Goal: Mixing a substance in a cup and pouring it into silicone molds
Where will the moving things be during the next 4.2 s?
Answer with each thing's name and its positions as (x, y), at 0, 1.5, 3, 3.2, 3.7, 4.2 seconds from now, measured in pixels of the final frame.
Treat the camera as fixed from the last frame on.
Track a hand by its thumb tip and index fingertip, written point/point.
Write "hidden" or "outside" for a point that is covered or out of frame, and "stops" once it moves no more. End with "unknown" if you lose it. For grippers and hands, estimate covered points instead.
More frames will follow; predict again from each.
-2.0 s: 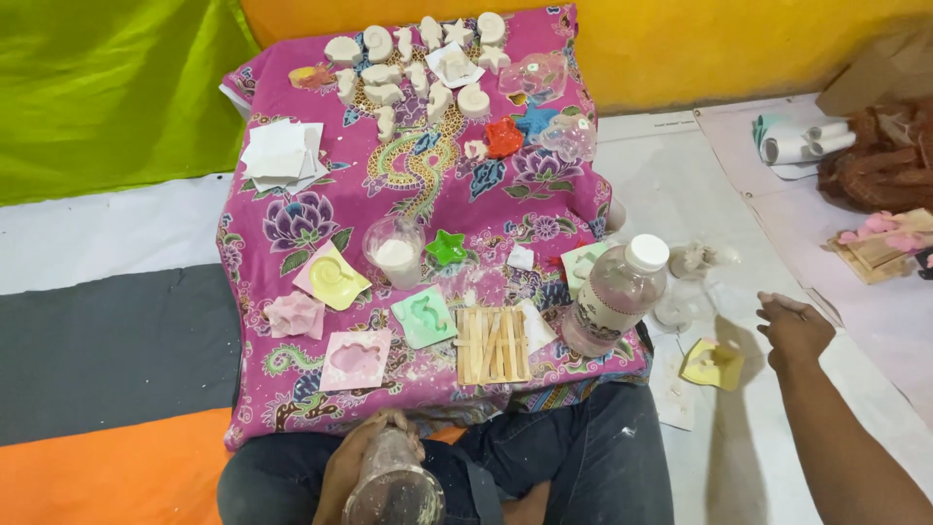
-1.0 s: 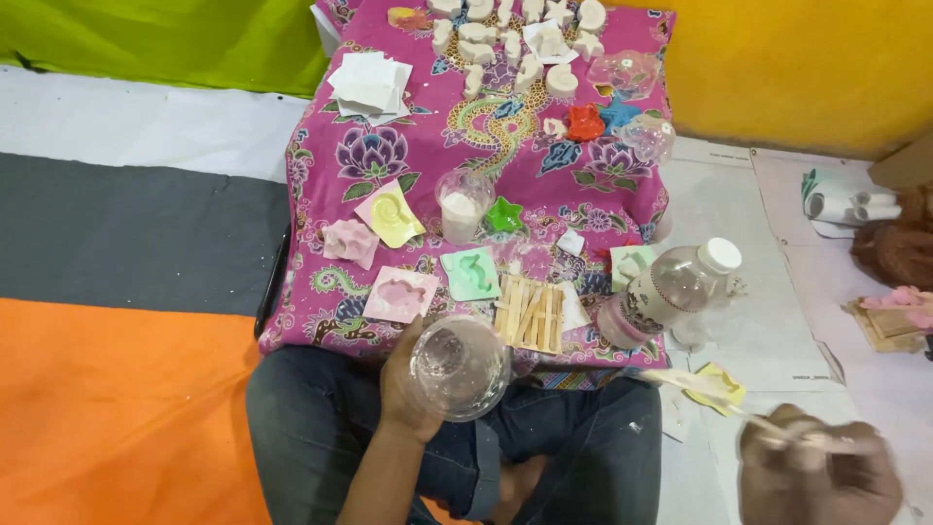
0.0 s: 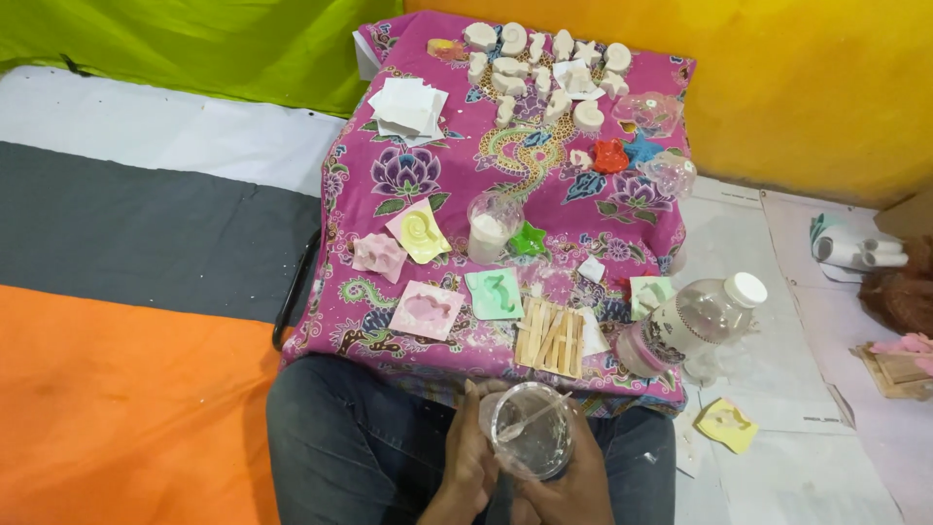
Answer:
clear plastic mixing cup: (526, 427) (506, 391) (486, 389) (489, 394) (520, 396) (529, 391)
clear plastic spoon: (536, 416) (540, 404) (497, 405) (509, 410) (539, 417) (555, 395)
left hand: (471, 384)/(500, 388) (508, 373)/(481, 322) (452, 341)/(454, 312) (457, 343)/(456, 312) (506, 376)/(488, 316) (519, 376)/(500, 315)
right hand: (506, 455)/(535, 395) (549, 420)/(570, 394) (540, 453)/(532, 444) (568, 450)/(545, 446) (577, 456)/(562, 434) (590, 416)/(575, 415)

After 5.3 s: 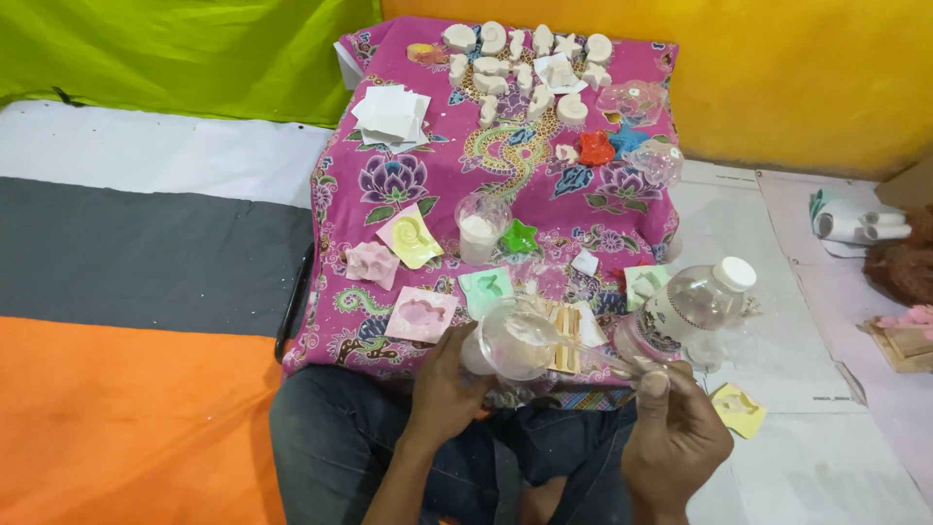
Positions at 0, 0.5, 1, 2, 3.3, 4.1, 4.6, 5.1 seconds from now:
clear plastic mixing cup: (513, 341) (514, 325) (506, 355) (502, 313) (504, 300) (483, 293) (492, 276) (494, 279)
clear plastic spoon: (586, 353) (580, 341) (567, 378) (602, 348) (601, 338) (500, 215) stops
left hand: (494, 374)/(483, 324) (495, 365)/(487, 317) (501, 351)/(484, 312) (510, 367)/(490, 326) (519, 331)/(478, 284) (475, 312)/(466, 267) (487, 298)/(483, 239) (486, 310)/(484, 258)
right hand: (652, 372)/(643, 361) (628, 360)/(624, 351) (616, 411)/(616, 403) (684, 403)/(676, 391) (661, 376)/(659, 367) (520, 207)/(520, 205) (514, 207)/(514, 217) (522, 205)/(513, 224)

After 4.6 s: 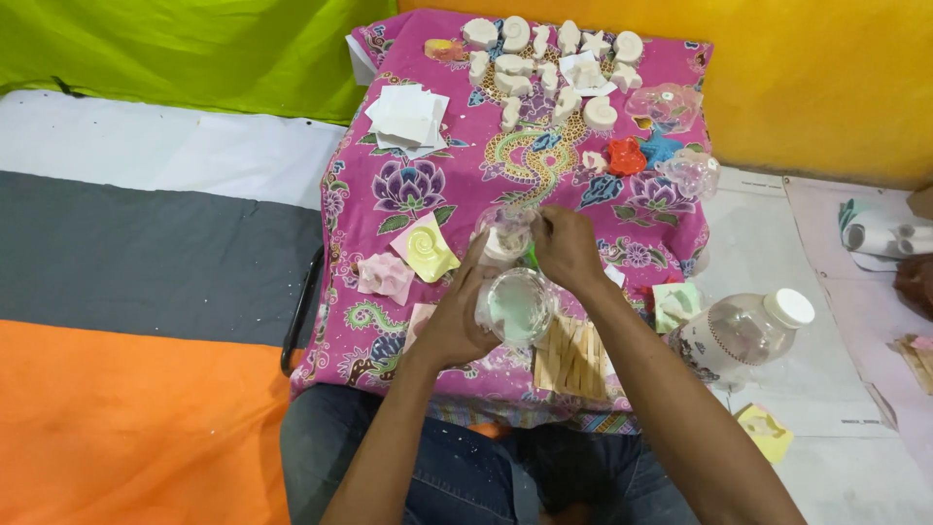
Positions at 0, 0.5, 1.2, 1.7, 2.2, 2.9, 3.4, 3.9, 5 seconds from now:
clear plastic mixing cup: (516, 306) (518, 309) (499, 296) (483, 294) (470, 287) (470, 283) (483, 279) (492, 271) (492, 305)
clear plastic spoon: (522, 227) (528, 230) (537, 235) (541, 239) (540, 240) (543, 239) (552, 229) (546, 239) (555, 289)
left hand: (510, 331)/(507, 265) (509, 343)/(508, 286) (502, 337)/(487, 267) (506, 335)/(476, 288) (492, 323)/(460, 283) (493, 320)/(457, 281) (499, 315)/(463, 279) (511, 311)/(474, 273) (515, 361)/(493, 317)
right hand: (536, 224)/(535, 235) (547, 224)/(536, 243) (572, 224)/(554, 235) (577, 226)/(558, 236) (581, 231)/(561, 238) (585, 229)/(565, 236) (602, 222)/(579, 227) (604, 226)/(578, 236) (614, 276)/(588, 285)

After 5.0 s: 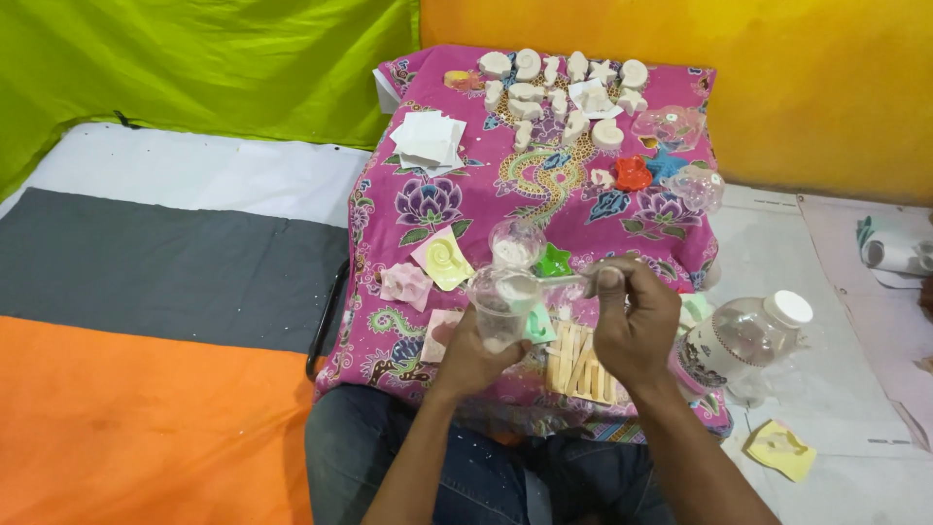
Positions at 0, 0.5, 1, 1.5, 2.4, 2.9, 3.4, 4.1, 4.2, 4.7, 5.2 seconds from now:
clear plastic mixing cup: (503, 306) (504, 298) (509, 320) (490, 296) (475, 282) (482, 279) (491, 321) (523, 369) (525, 370) (504, 313) (470, 301)
clear plastic spoon: (557, 281) (555, 225) (529, 244) (537, 239) (547, 230) (523, 254) (517, 329) (530, 385) (532, 384) (571, 301) (515, 245)
left hand: (524, 358)/(504, 318) (521, 350)/(497, 319) (516, 334)/(491, 298) (502, 316)/(473, 273) (489, 312)/(455, 281) (499, 311)/(464, 281) (514, 333)/(477, 295) (535, 376)/(507, 333) (537, 381)/(503, 330) (523, 348)/(486, 308) (487, 329)/(457, 294)
right hand: (609, 268)/(588, 279) (580, 222)/(570, 226) (542, 237)/(541, 244) (554, 225)/(543, 245) (593, 214)/(572, 223) (562, 230)/(543, 242) (541, 336)/(527, 335) (550, 397)/(541, 390) (550, 396)/(542, 387) (632, 303)/(608, 310) (524, 242)/(529, 244)

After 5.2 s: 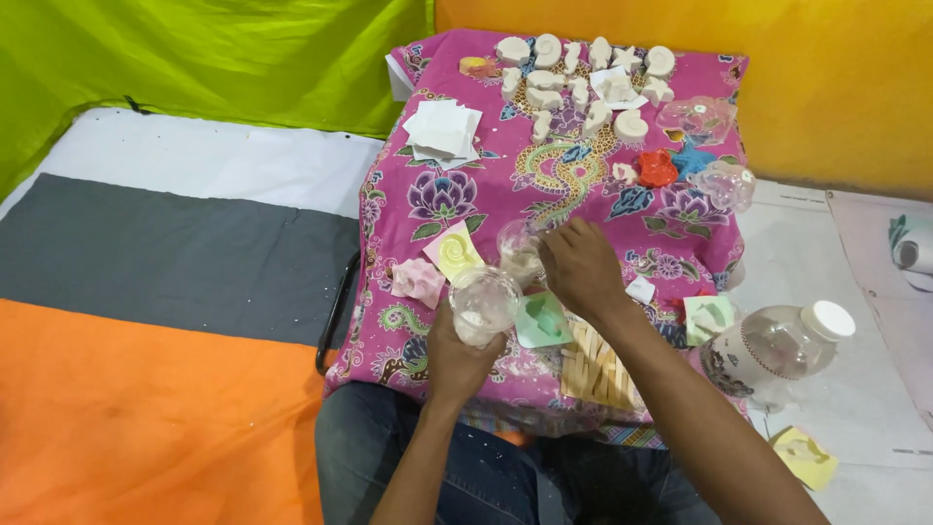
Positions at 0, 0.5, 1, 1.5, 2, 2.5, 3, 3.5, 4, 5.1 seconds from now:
clear plastic mixing cup: (484, 305) (477, 305) (481, 303) (486, 311) (486, 311) (492, 323) (523, 370) (531, 391) (541, 406) (541, 414)
clear plastic spoon: (532, 245) (544, 242) (557, 245) (544, 257) (546, 256) (572, 243) (555, 365) (563, 402) (549, 429) (545, 426)
left hand: (501, 334)/(471, 297) (496, 335)/(466, 299) (503, 334)/(472, 290) (506, 341)/(470, 290) (508, 340)/(475, 296) (515, 343)/(484, 310) (543, 388)/(517, 345) (554, 414)/(518, 351) (555, 411)/(525, 366) (555, 426)/(521, 378)
right hand: (541, 242)/(546, 245) (565, 227)/(553, 240) (598, 223)/(576, 234) (569, 239)/(559, 250) (570, 244)/(560, 250) (632, 236)/(605, 239) (601, 370)/(583, 369) (612, 418)/(587, 416) (577, 438)/(559, 437) (577, 438)/(560, 432)

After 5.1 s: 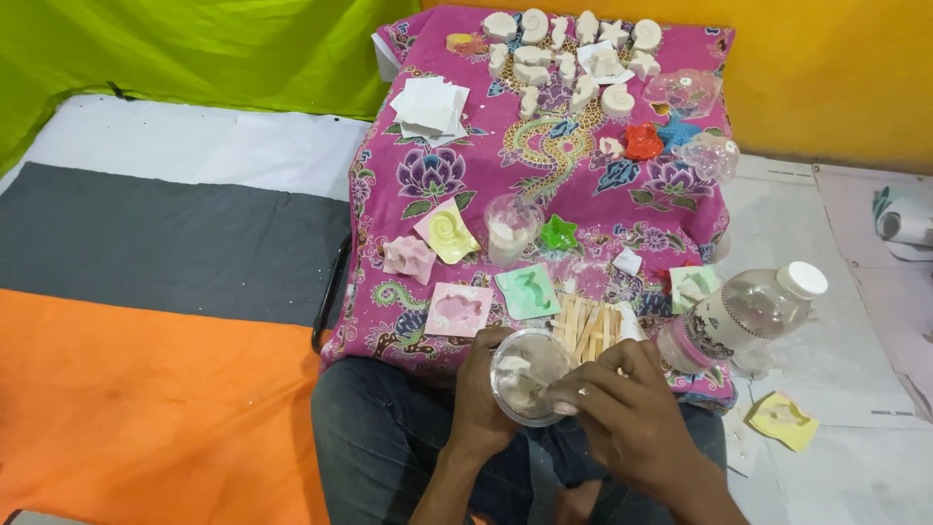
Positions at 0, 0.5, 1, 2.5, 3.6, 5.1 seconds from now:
clear plastic mixing cup: (532, 376) (532, 417) (543, 411) (504, 327) (492, 240) (503, 300)
clear plastic spoon: (535, 384) (546, 416) (569, 415) (543, 322) (555, 194) (579, 211)
left hand: (546, 387)/(513, 343) (538, 393)/(508, 372) (566, 407)/(516, 368) (522, 344)/(484, 293) (512, 269)/(467, 236) (521, 310)/(475, 266)
right hand: (565, 394)/(549, 389) (567, 432)/(565, 421) (606, 445)/(591, 432) (596, 316)/(570, 318) (617, 181)/(591, 185) (630, 210)/(606, 215)

